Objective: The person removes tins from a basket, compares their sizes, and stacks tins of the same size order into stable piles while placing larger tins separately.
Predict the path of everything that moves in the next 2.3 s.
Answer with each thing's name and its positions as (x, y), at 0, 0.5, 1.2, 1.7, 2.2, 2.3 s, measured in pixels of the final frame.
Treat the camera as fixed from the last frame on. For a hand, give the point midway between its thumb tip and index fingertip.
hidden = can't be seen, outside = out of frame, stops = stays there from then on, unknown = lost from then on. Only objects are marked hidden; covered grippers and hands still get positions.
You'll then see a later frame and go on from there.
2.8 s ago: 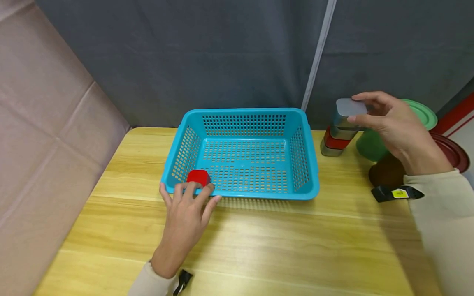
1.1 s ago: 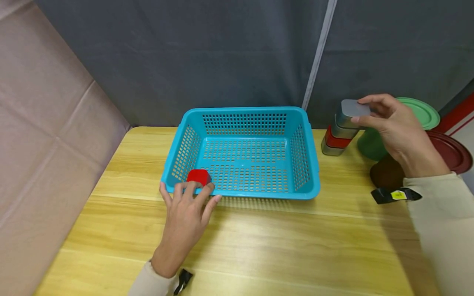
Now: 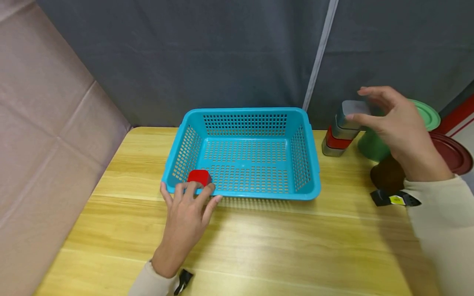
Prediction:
right hand: (354, 100) (332, 100) (287, 107) (260, 108) (235, 113) (231, 116)

